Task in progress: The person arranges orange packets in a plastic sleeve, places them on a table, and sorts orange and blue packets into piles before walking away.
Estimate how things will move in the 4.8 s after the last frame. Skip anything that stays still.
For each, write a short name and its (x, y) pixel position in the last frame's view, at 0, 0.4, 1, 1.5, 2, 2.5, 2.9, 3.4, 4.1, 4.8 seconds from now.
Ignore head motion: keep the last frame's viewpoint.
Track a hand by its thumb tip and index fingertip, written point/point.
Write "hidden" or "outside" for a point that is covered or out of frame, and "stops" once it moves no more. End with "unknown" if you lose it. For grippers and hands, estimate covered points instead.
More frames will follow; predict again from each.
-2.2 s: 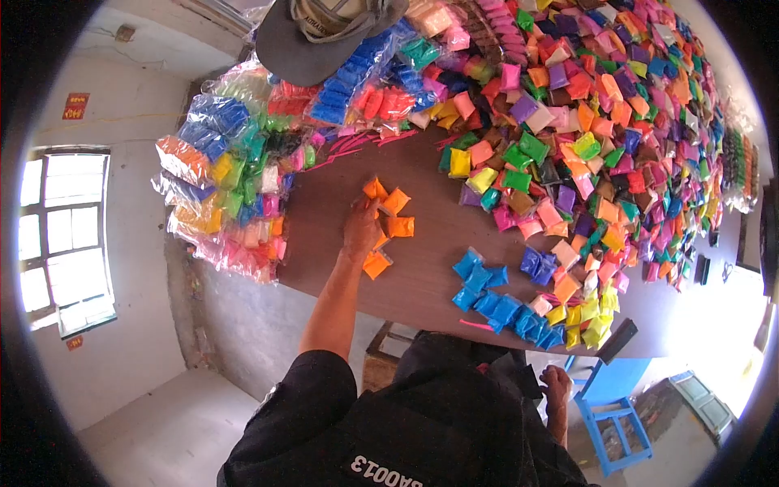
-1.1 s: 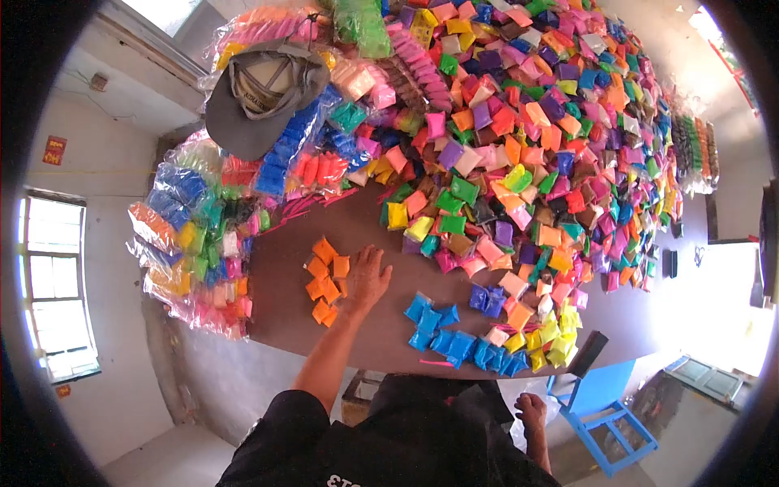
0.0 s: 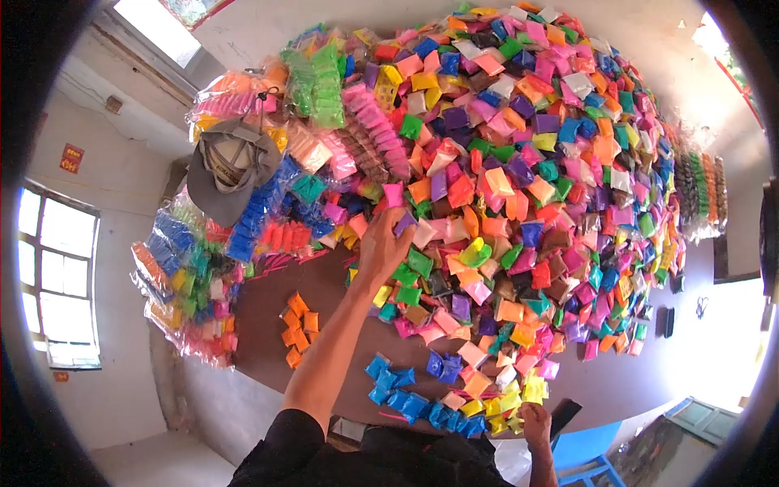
orange clay packet: (420, 191) (421, 190) (520, 313) (537, 354) (561, 346) (563, 338) (568, 341) (545, 344) (495, 350) (342, 348)
left hand: (410, 230)/(402, 212) (420, 202)/(415, 181) (506, 331)/(507, 307) (516, 204)/(497, 183) (569, 268)/(576, 240) (529, 300)/(539, 273) (509, 283)/(516, 250) (496, 277)/(503, 245) (491, 347)/(489, 336) (334, 340)/(332, 347)
right hand: (525, 408)/(521, 407) (529, 399)/(525, 401) (522, 323)/(510, 316) (539, 361)/(532, 354) (564, 353)/(561, 346) (567, 341)/(563, 334) (572, 343)/(567, 336) (549, 346)/(541, 340) (490, 353)/(489, 341) (549, 325)/(546, 316)

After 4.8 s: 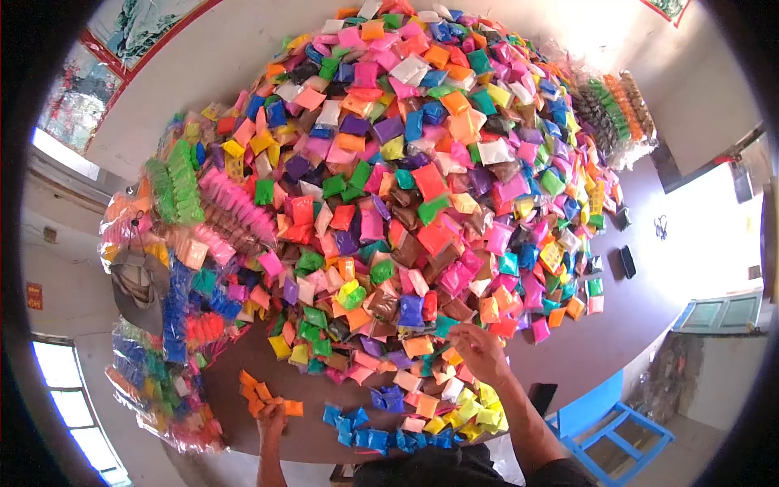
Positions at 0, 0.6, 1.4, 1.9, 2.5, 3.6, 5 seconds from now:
orange clay packet: (454, 103) (454, 103) (454, 103) (457, 122) (447, 130) (297, 418) hidden
orange clay packet: (349, 142) (349, 142) (349, 142) (349, 142) (349, 142) (349, 142) (365, 162)
left hand: (283, 403)/(284, 410) (288, 416)/(283, 417) (312, 415)/(307, 411) (313, 421)/(310, 418) (321, 426)/(320, 422) (288, 406)/(269, 395) (361, 170)/(362, 154)
right hand: (455, 340)/(452, 330) (464, 249)/(461, 237) (442, 194)/(449, 191) (439, 160)/(445, 146) (437, 144)/(453, 116) (371, 390)/(370, 376) (513, 342)/(515, 333)

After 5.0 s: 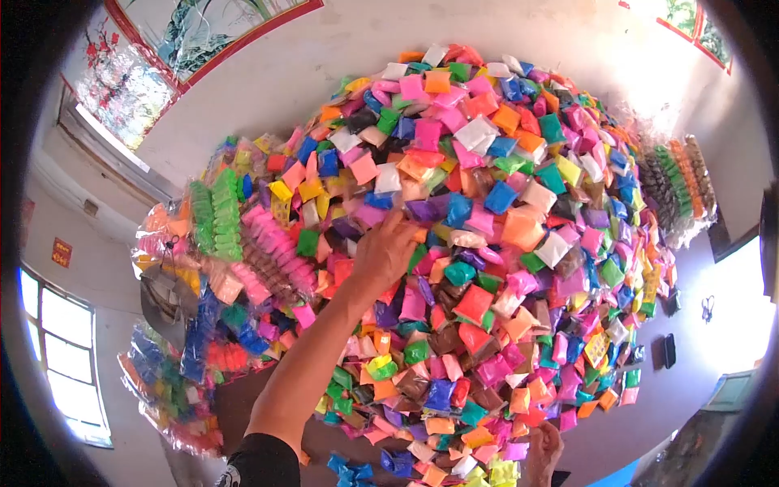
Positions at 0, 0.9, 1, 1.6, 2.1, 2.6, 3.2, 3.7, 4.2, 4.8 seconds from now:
orange clay packet: (417, 234) (448, 256) (468, 272) (368, 251) (359, 317) (369, 363) (500, 418) (562, 415) (552, 429) (554, 419)
orange clay packet: (505, 119) (505, 119) (505, 119) (505, 119) (505, 119) (505, 119) (505, 119) (505, 119) (523, 139) (454, 133)
left hand: (412, 244)/(415, 227) (450, 261)/(445, 256) (469, 276)/(463, 272) (364, 252)/(356, 254) (362, 321)/(355, 314) (366, 373)/(363, 367) (496, 430)/(498, 409) (524, 235)/(520, 196) (546, 152)/(516, 109) (463, 118)/(453, 105)
right hand: (536, 433)/(541, 424) (538, 427)/(538, 422) (536, 425)/(536, 421) (534, 425)/(534, 422) (530, 427)/(528, 425) (522, 430)/(522, 424) (509, 424)/(501, 412) (574, 414)/(566, 410) (566, 427)/(557, 425) (564, 418)/(557, 412)

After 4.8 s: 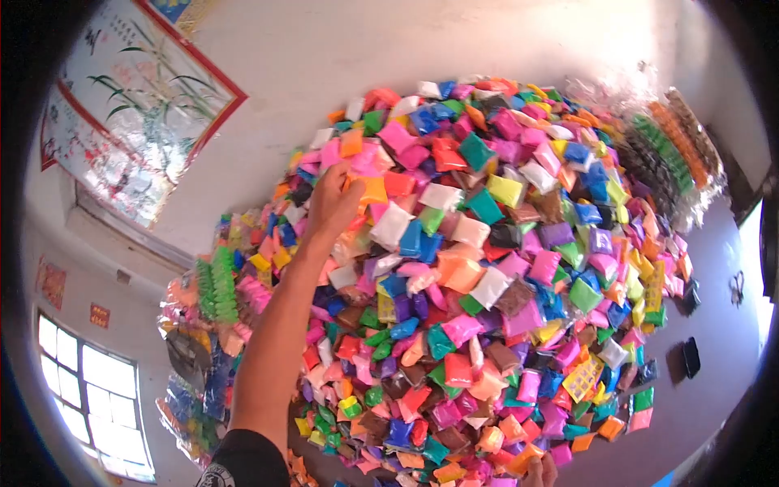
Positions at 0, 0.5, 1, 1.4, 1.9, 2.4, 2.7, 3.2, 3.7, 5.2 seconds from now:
orange clay packet: (525, 460) (534, 436) (504, 410) (505, 411) (508, 411) (457, 415) (443, 415) (432, 425) (361, 466) hidden
orange clay packet: (371, 189) (534, 411) (490, 410) (492, 414) (495, 415) (446, 412) (432, 413) (422, 424) (356, 466) hidden
orange clay packet: (351, 142) (351, 142) (346, 149) (343, 155) (373, 316) (416, 431) (415, 431) (416, 433) (350, 473) hidden
left hand: (360, 178)/(355, 165) (518, 429)/(532, 403) (391, 167)/(371, 138) (351, 164)/(341, 162) (374, 318)/(379, 305) (424, 408)/(431, 391) (415, 407)/(421, 392) (417, 452)/(423, 397) outside/(360, 451) (274, 463)/(278, 454)
right hand: (534, 461)/(528, 453) (556, 433)/(539, 416) (519, 412)/(515, 402) (520, 410)/(516, 404) (530, 412)/(523, 403) (474, 415)/(461, 399) (464, 419)/(456, 401) (451, 434)/(456, 416) (366, 475)/(384, 444) outside

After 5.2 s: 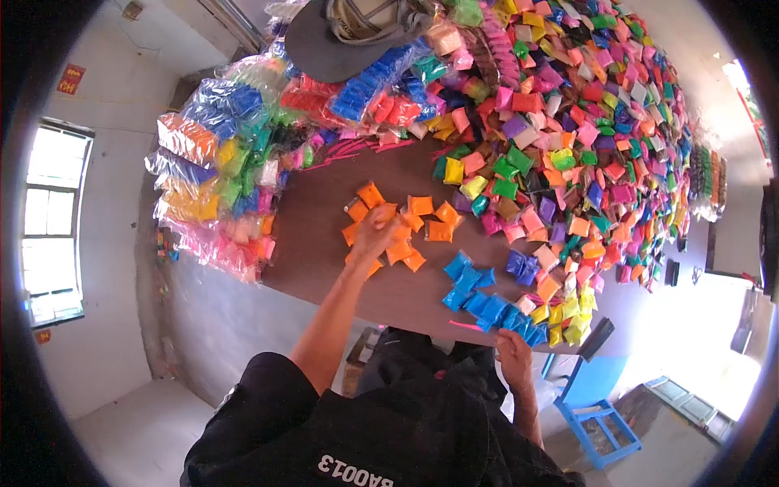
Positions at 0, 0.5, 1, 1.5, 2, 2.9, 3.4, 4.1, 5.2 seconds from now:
left hand: (398, 218)/(389, 208) (371, 273)/(353, 250) (355, 268)/(349, 246) (348, 239)/(352, 218) (369, 237)/(369, 203) (395, 258)/(399, 233) (409, 260)/(413, 230) (408, 260)/(410, 241) (362, 258)/(351, 228)
right hand: (500, 341)/(500, 334) (495, 361)/(495, 353) (506, 370)/(506, 364) (479, 369)/(480, 364) (474, 373)/(477, 368) (468, 374)/(472, 369) (468, 379)/(470, 375) stops

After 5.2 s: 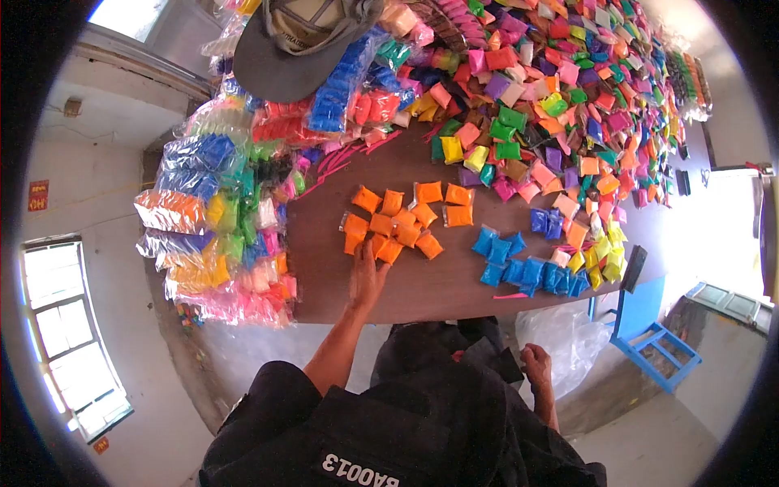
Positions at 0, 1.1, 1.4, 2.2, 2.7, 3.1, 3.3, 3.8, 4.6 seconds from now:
left hand: (389, 266)/(368, 239) (381, 274)/(365, 253) (394, 285)/(388, 270) (428, 294)/(422, 274) (425, 288)/(415, 271) (420, 291)/(408, 274) (416, 293)/(407, 276) (417, 293)/(409, 280) (420, 296)/(408, 283)
right hand: (526, 350)/(525, 346) (521, 376)/(518, 375) (520, 373)/(516, 371) (530, 350)/(531, 346) (511, 334)/(516, 330) (511, 317)/(524, 309) (517, 310)/(535, 302) (521, 318)/(540, 310) (525, 330)/(542, 322)

